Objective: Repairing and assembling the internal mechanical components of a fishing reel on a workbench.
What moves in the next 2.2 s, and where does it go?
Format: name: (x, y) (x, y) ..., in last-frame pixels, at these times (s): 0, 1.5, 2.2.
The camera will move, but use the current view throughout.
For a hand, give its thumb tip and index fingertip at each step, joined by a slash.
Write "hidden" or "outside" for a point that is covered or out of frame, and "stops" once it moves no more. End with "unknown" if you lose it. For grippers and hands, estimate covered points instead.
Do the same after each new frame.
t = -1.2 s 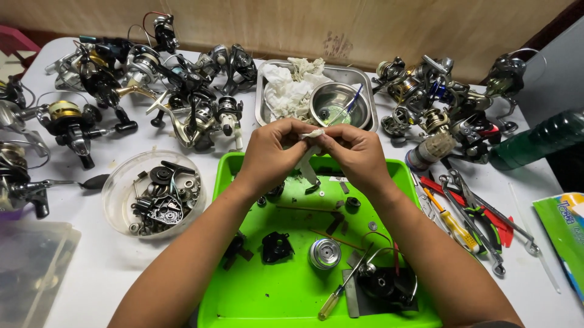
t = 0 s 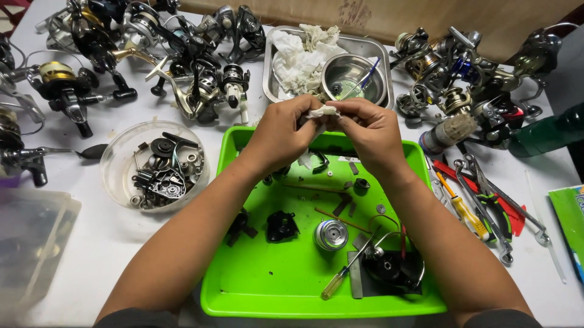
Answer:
left hand: (318, 119)/(321, 121) (311, 104)/(308, 115) (314, 104)/(326, 114)

